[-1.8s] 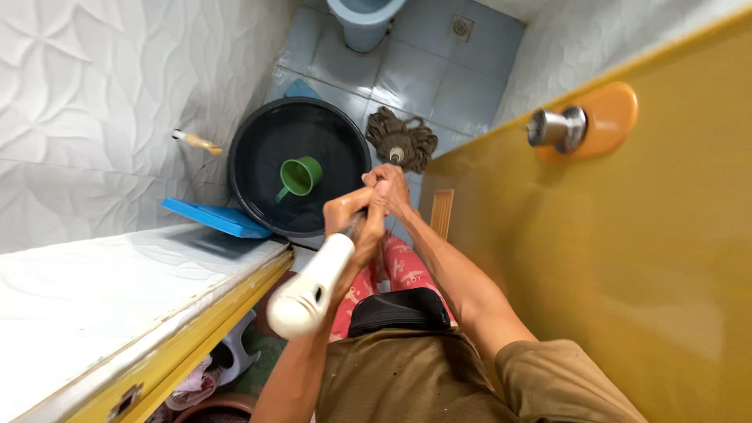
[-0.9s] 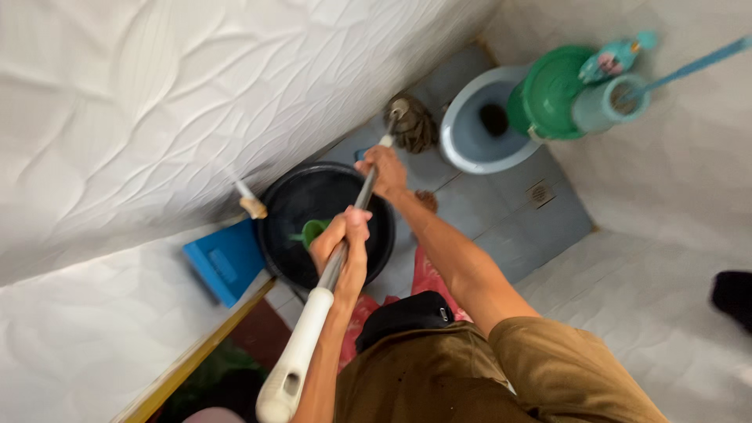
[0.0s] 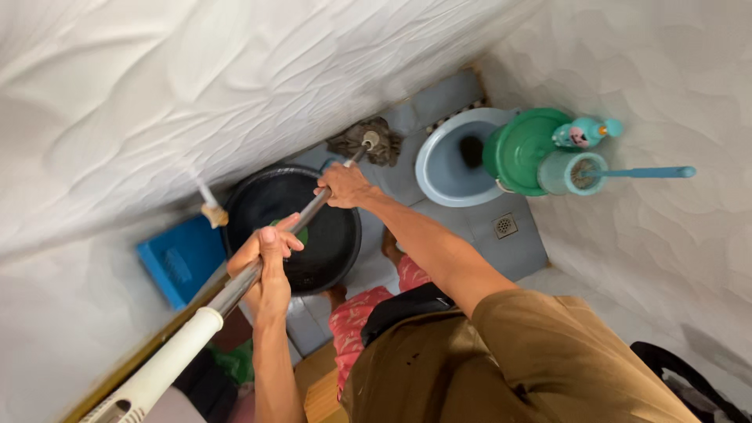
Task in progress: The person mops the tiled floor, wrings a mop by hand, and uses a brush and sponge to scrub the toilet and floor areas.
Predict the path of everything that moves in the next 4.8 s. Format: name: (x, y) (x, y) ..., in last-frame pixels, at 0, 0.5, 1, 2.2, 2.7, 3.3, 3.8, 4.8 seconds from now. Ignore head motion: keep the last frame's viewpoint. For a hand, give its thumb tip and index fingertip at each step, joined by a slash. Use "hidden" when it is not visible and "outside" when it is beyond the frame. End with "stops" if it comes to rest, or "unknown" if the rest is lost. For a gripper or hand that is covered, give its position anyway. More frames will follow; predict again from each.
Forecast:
string mop with metal and white handle: (303, 219) (428, 176) (414, 200) (554, 331) (538, 367) (537, 369) (616, 381) outside
left hand: (268, 227)/(285, 251) (433, 182)/(436, 201) (455, 207)/(437, 230) (615, 370)/(587, 364) (602, 412)/(579, 401) outside outside outside
right hand: (317, 195)/(322, 190) (429, 156)/(436, 152) (398, 185)/(404, 185) (530, 308)/(531, 310) (499, 353)/(502, 351) (488, 337)/(491, 337) (567, 318)/(576, 322) (442, 409)/(433, 410)

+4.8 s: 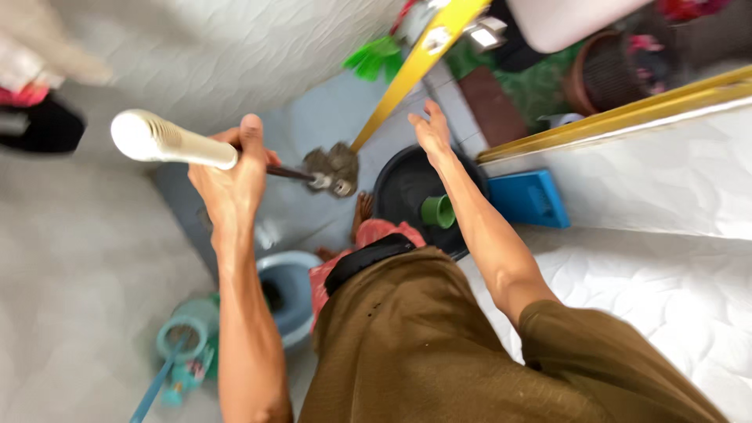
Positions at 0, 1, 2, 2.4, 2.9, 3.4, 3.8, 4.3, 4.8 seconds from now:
string mop with metal and white handle: (276, 170) (363, 194) (439, 186) (448, 183) (438, 181) (271, 247) (222, 333) (276, 340) (352, 422)
yellow door with metal knob: (417, 65) (549, 51) (549, 51) (549, 51) (549, 51) (549, 51) (549, 51) hidden hidden
left hand: (253, 116)/(264, 158) (365, 169)/(364, 200) (456, 192)/(435, 221) (458, 200)/(440, 220) (433, 163)/(428, 198) (213, 265)/(245, 293) (103, 409)/(159, 406) (259, 320)/(262, 318) outside
right hand: (413, 116)/(427, 101) (361, 197)/(352, 188) (419, 169)/(430, 178) (434, 169)/(438, 171) (442, 165)/(449, 172) (289, 236)/(288, 231) (267, 297)/(277, 284) (305, 287)/(281, 288) (320, 325)/(292, 335)

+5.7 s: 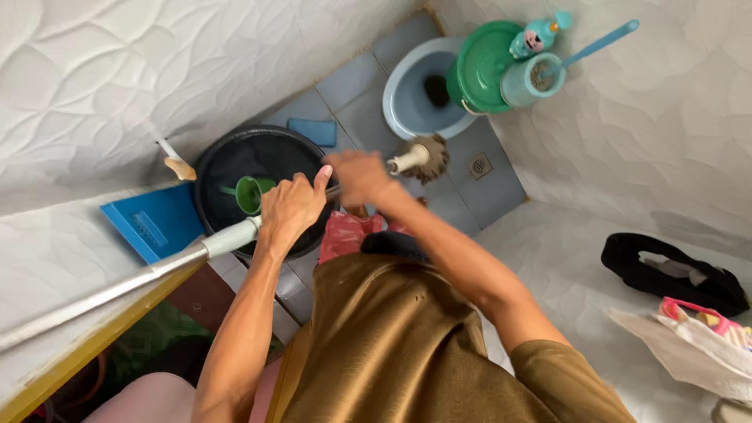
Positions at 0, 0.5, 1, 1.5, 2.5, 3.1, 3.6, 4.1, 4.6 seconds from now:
string mop with metal and white handle: (249, 229) (346, 224) (350, 269) (405, 210) (469, 141) (552, 55) (493, 66) (492, 63) (549, 67)
left hand: (330, 175)/(306, 198) (330, 222)/(313, 252) (422, 209)/(411, 209) (398, 223)/(392, 218) (431, 115)/(443, 151) outside outside outside outside
right hand: (343, 201)/(339, 167) (394, 171)/(391, 177) (420, 188)/(417, 192) (442, 202)/(409, 204) (574, 65)/(519, 36) (603, 43)/(547, 23) (503, 44)/(485, 45) (519, 26)/(499, 32) (569, 51)/(540, 45)

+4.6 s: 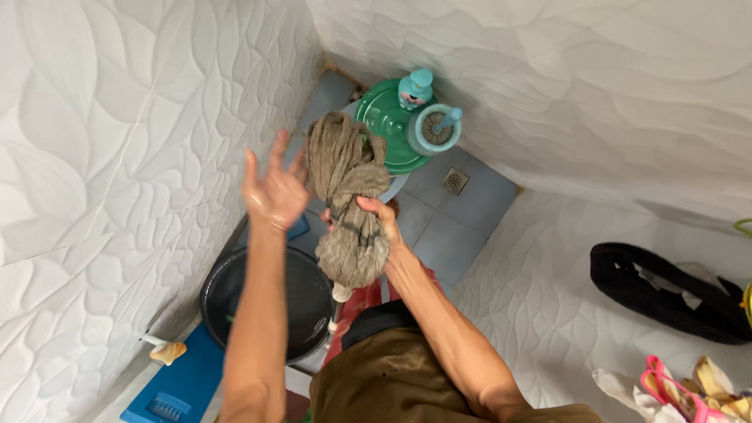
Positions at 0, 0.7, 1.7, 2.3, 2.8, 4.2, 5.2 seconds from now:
string mop with metal and white handle: (350, 223) (364, 234) (332, 205) (339, 224) (331, 237) (333, 211) (224, 410)
left hand: (243, 150)/(286, 128) (334, 163)/(327, 160) (341, 122)/(340, 119) (261, 193)/(327, 150) (325, 181)/(329, 149) (296, 172)/(292, 173) (229, 385)/(242, 373)
right hand: (362, 200)/(334, 199) (396, 235)/(343, 213) (323, 182)/(324, 166) (344, 208)/(322, 211) (334, 267)/(317, 238) (322, 177)/(326, 171) (234, 350)/(220, 327)

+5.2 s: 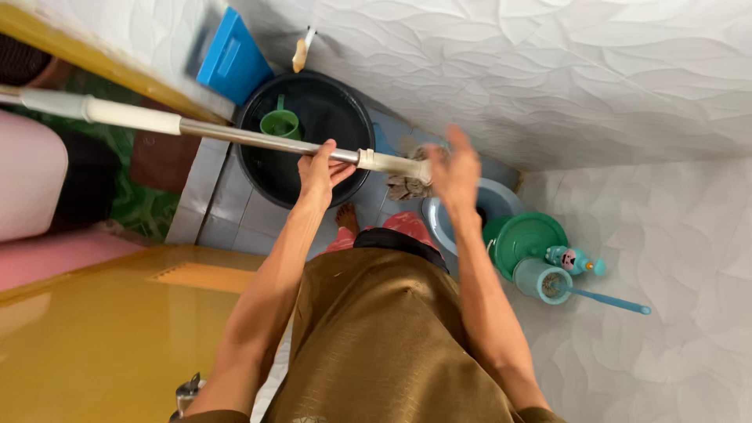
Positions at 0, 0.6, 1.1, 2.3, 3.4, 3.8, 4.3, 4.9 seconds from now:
string mop with metal and white handle: (288, 145) (318, 155) (342, 151) (395, 107) (367, 77) (384, 158) (418, 242) (423, 262)
left hand: (331, 143)/(334, 151) (341, 197)/(337, 187) (367, 178)/(356, 148) (383, 99)/(386, 115) (366, 9)/(358, 47) (406, 130)/(390, 150) (422, 266)/(413, 270) (469, 305)/(441, 300)
right hand: (430, 149)/(449, 127) (314, 170)/(323, 177) (338, 161)/(344, 147) (399, 104)/(399, 101) (373, 96)/(374, 87) (376, 169)/(383, 164) (425, 226)/(429, 227) (416, 236)/(407, 240)

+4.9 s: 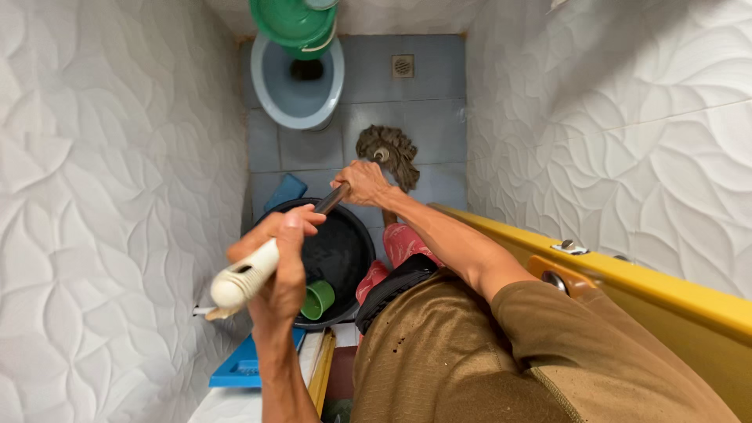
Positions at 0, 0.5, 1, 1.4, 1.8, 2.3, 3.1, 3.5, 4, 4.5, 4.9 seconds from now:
string mop with metal and white handle: (331, 201) (417, 149) (375, 145) (384, 112) (400, 134) (298, 230) (166, 297) (146, 304) (263, 273) (420, 291) (472, 303)
left hand: (293, 214)/(312, 233) (412, 168)/(419, 178) (340, 79)/(353, 110) (367, 53)/(380, 80) (406, 133)/(414, 137) (263, 227)/(285, 243) (63, 375)/(84, 366) (19, 368)/(52, 369) (190, 315)/(221, 321) (470, 311)/(466, 331) (578, 302)/(553, 314)
right hand: (334, 186)/(345, 189) (415, 134)/(415, 126) (389, 167)/(391, 162) (392, 135)/(394, 130) (398, 107)/(398, 104) (307, 225)/(315, 220) (192, 264)/(200, 257) (187, 286)/(198, 271) (277, 257)/(290, 256) (408, 276)/(413, 276) (431, 309)/(437, 314)

